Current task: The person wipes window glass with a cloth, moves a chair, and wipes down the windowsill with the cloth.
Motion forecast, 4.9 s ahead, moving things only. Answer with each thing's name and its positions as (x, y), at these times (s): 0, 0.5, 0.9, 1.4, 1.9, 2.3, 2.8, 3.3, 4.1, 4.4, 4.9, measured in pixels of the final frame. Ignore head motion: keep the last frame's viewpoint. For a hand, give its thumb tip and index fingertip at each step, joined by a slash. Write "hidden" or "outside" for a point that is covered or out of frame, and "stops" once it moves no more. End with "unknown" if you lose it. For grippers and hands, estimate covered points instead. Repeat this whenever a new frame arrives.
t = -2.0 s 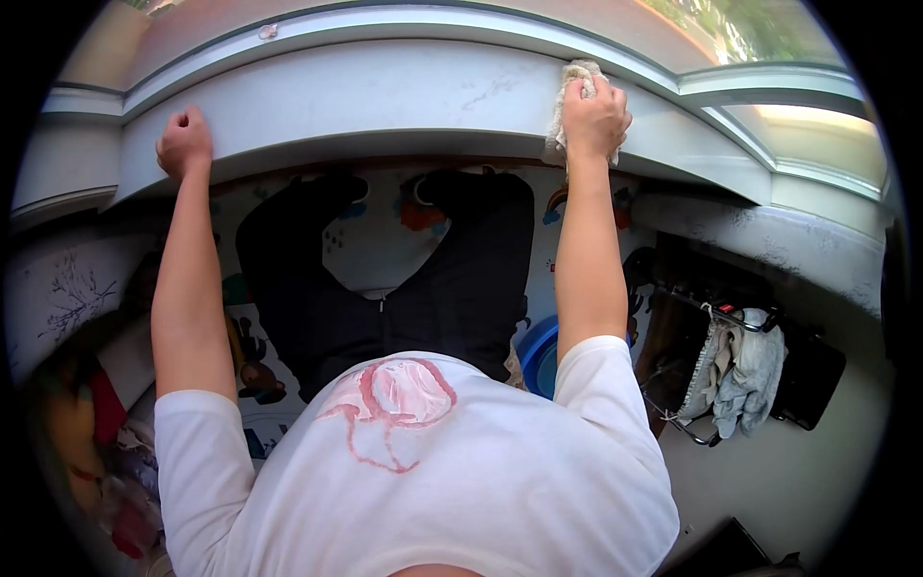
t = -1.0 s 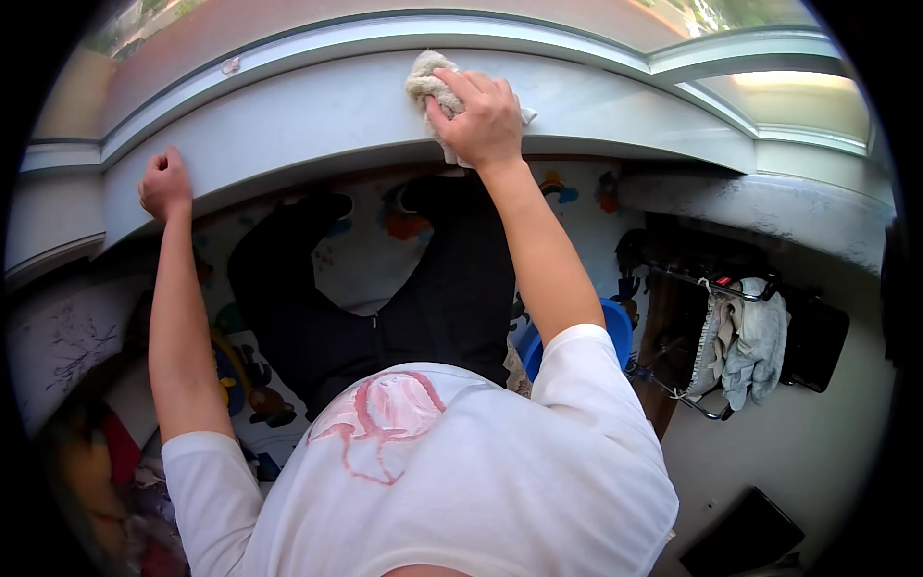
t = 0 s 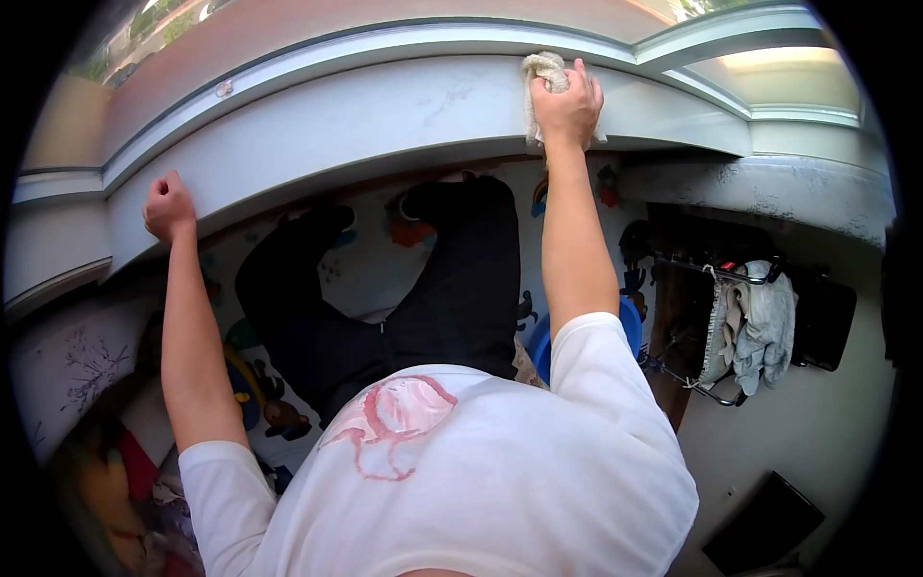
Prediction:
white cleaning cloth: (548, 84) (514, 80) (452, 82) (397, 174) (364, 199) (346, 190) (319, 211) (338, 210) (360, 201) (359, 190) (373, 174)
left hand: (170, 174)/(170, 183) (169, 174)/(170, 184) (164, 177)/(163, 182) (366, 170)/(370, 154) (335, 194)/(350, 172) (295, 183)/(313, 178) (240, 201)/(287, 170) (281, 219)/(281, 187) (250, 236)/(229, 206) (215, 237)/(198, 222) (186, 218)/(243, 202)
right hand: (537, 77)/(558, 67) (498, 77)/(510, 62) (421, 99)/(452, 62) (367, 181)/(383, 136) (388, 194)/(399, 138) (393, 181)/(400, 144) (394, 176)/(376, 192) (404, 174)/(394, 162) (435, 151)/(421, 142) (444, 145)/(423, 118) (482, 146)/(470, 95)

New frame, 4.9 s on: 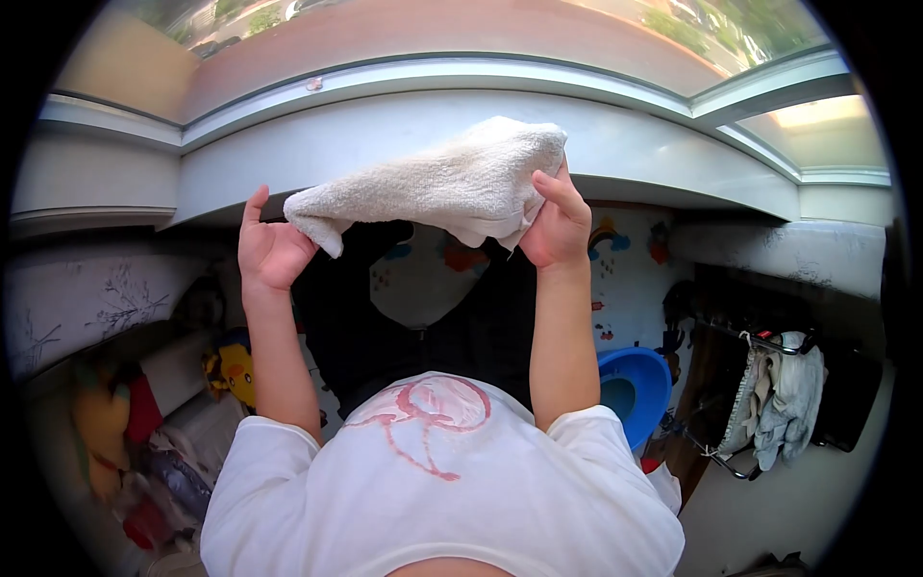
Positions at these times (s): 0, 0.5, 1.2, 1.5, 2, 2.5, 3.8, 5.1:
white cleaning cloth: (440, 185) (434, 178) (414, 154) (419, 153) (413, 156) (398, 142) (482, 137) (384, 135)
left hand: (263, 188)/(317, 187) (299, 201)/(339, 191) (250, 170)/(273, 143) (285, 144)/(295, 135) (280, 135)/(286, 115) (292, 139)/(287, 104) (459, 143)/(417, 100) (354, 146)/(334, 117)
right hand: (537, 173)/(533, 128) (560, 158)/(549, 119) (566, 196)/(551, 119) (563, 187)/(544, 109) (552, 149)/(539, 114) (498, 126)/(497, 91) (523, 143)/(549, 104) (412, 123)/(455, 88)

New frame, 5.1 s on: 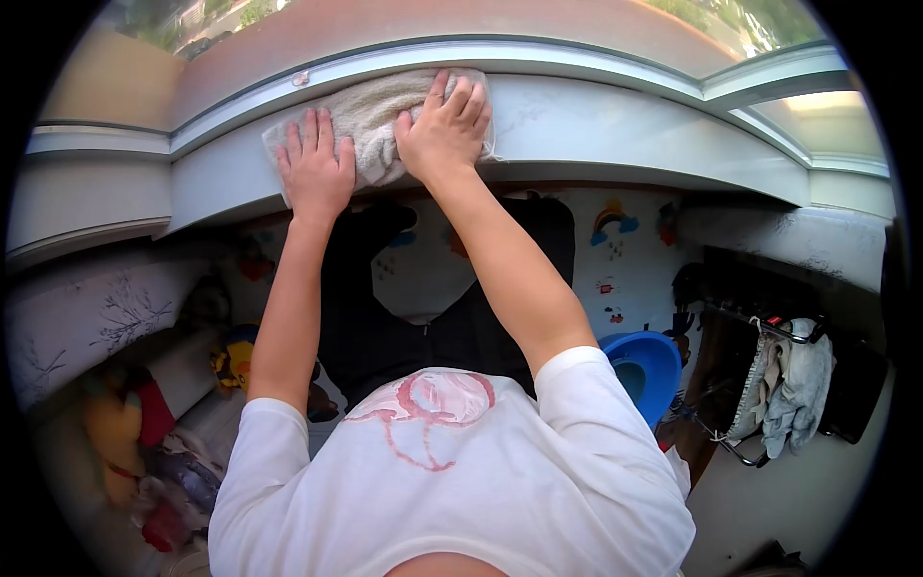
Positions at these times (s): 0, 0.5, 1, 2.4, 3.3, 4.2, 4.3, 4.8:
white cleaning cloth: (378, 127) (495, 116) (413, 124) (428, 136) (505, 128) (582, 130) (553, 122) (431, 130)
left hand: (347, 141)/(323, 111) (479, 121)/(454, 77) (381, 136)/(351, 99) (411, 173)/(384, 125) (495, 159)/(481, 115) (575, 147)/(558, 98) (541, 139)/(518, 91) (386, 138)/(351, 106)
right hand: (407, 114)/(451, 73) (539, 102)/(583, 84) (438, 111)/(480, 70) (438, 144)/(479, 89) (517, 134)/(553, 97) (604, 105)/(646, 95) (571, 101)/(617, 83) (435, 126)/(495, 84)

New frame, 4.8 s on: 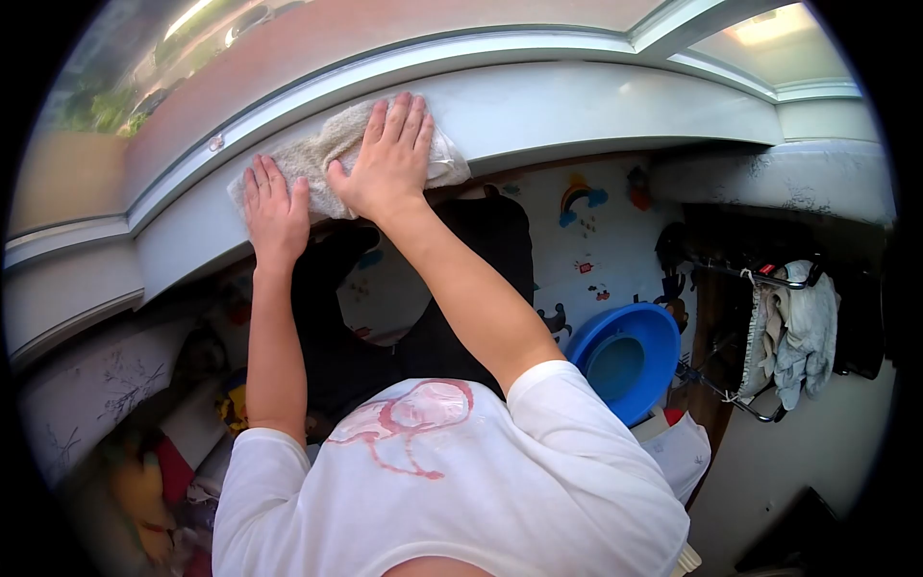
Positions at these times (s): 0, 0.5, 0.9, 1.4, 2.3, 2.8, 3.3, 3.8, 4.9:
white cleaning cloth: (339, 162) (417, 133) (334, 157) (348, 154) (330, 158) (387, 140) (341, 163) (388, 145) (368, 154)
left hand: (300, 180)/(264, 158) (405, 135)/(357, 101) (323, 171)/(275, 144) (333, 162)/(284, 138) (302, 184)/(278, 148) (368, 152)/(332, 111) (320, 178)/(287, 140) (370, 160)/(330, 123) (351, 172)/(316, 134)
right hand: (339, 159)/(390, 99) (443, 102)/(509, 70) (346, 131)/(395, 79) (369, 129)/(430, 77) (349, 153)/(406, 91) (418, 130)/(476, 79) (358, 156)/(389, 99) (417, 136)/(427, 91) (398, 148)/(418, 93)

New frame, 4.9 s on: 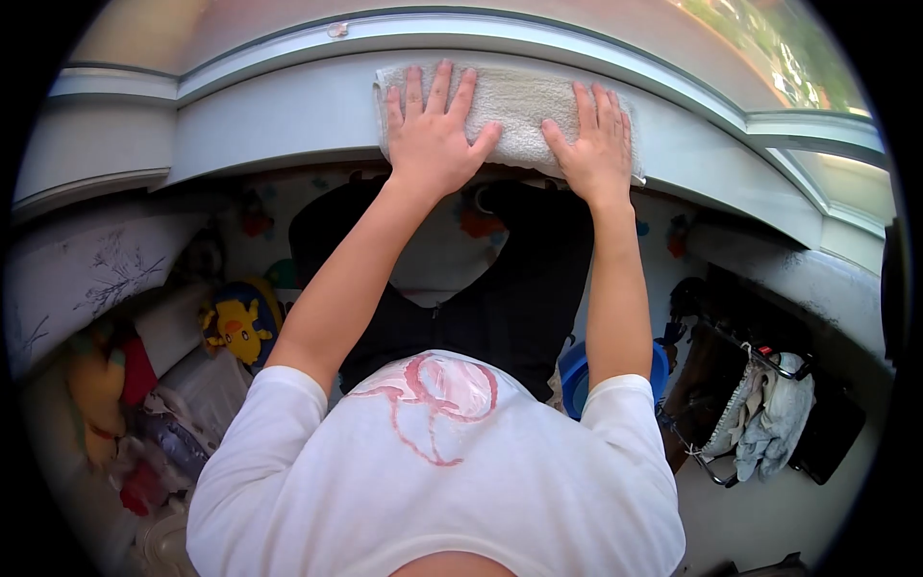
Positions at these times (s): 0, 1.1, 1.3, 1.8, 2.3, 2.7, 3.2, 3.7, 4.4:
white cleaning cloth: (513, 115) (318, 122) (370, 121) (490, 110) (327, 113) (327, 124) (531, 114) (475, 114) (475, 113)
left hand: (493, 125)/(469, 70) (289, 134)/(264, 98) (346, 134)/(320, 87) (462, 124)/(450, 67) (299, 124)/(285, 80) (304, 137)/(282, 89) (517, 129)/(495, 66) (446, 129)/(426, 71) (444, 135)/(418, 67)
right hand: (544, 123)/(581, 83) (333, 122)/(382, 64) (397, 122)/(456, 65) (527, 116)/(595, 95) (353, 111)/(409, 63) (351, 132)/(401, 73) (566, 124)/(630, 103) (507, 118)/(579, 87) (508, 117)/(562, 72)

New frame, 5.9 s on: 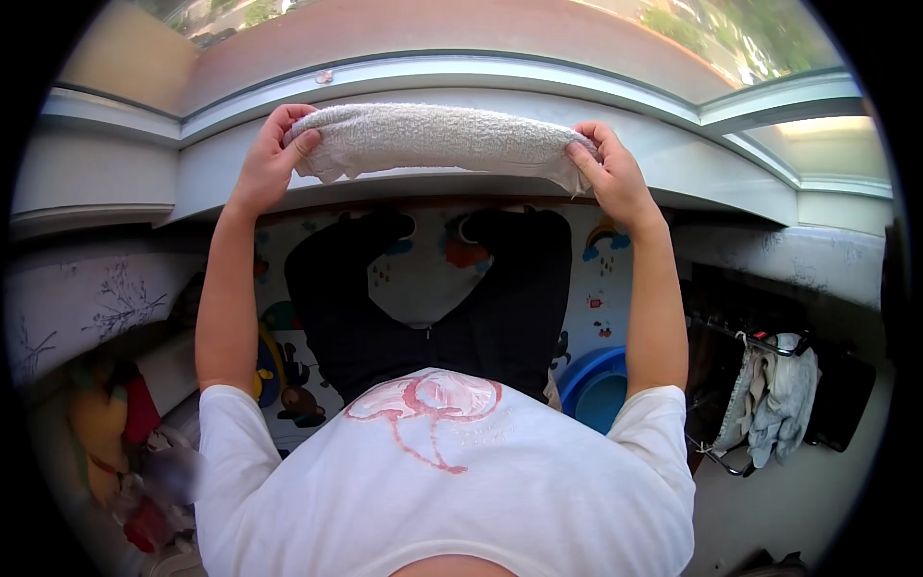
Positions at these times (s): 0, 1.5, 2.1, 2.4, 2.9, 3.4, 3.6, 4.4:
white cleaning cloth: (444, 141) (493, 121) (400, 135) (479, 136) (463, 151) (465, 120) (462, 121) (428, 141)
left hand: (316, 133)/(318, 116) (476, 123)/(470, 96) (377, 153)/(364, 120) (469, 153)/(457, 115) (445, 172)/(442, 139) (446, 126)/(442, 96) (441, 134)/(439, 106) (388, 155)/(397, 132)
right hand: (567, 147)/(568, 135) (525, 105)/(587, 100) (420, 131)/(466, 93) (505, 135)/(542, 108) (483, 163)/(500, 134) (471, 131)/(509, 98) (473, 138)/(499, 103) (459, 160)/(461, 131)

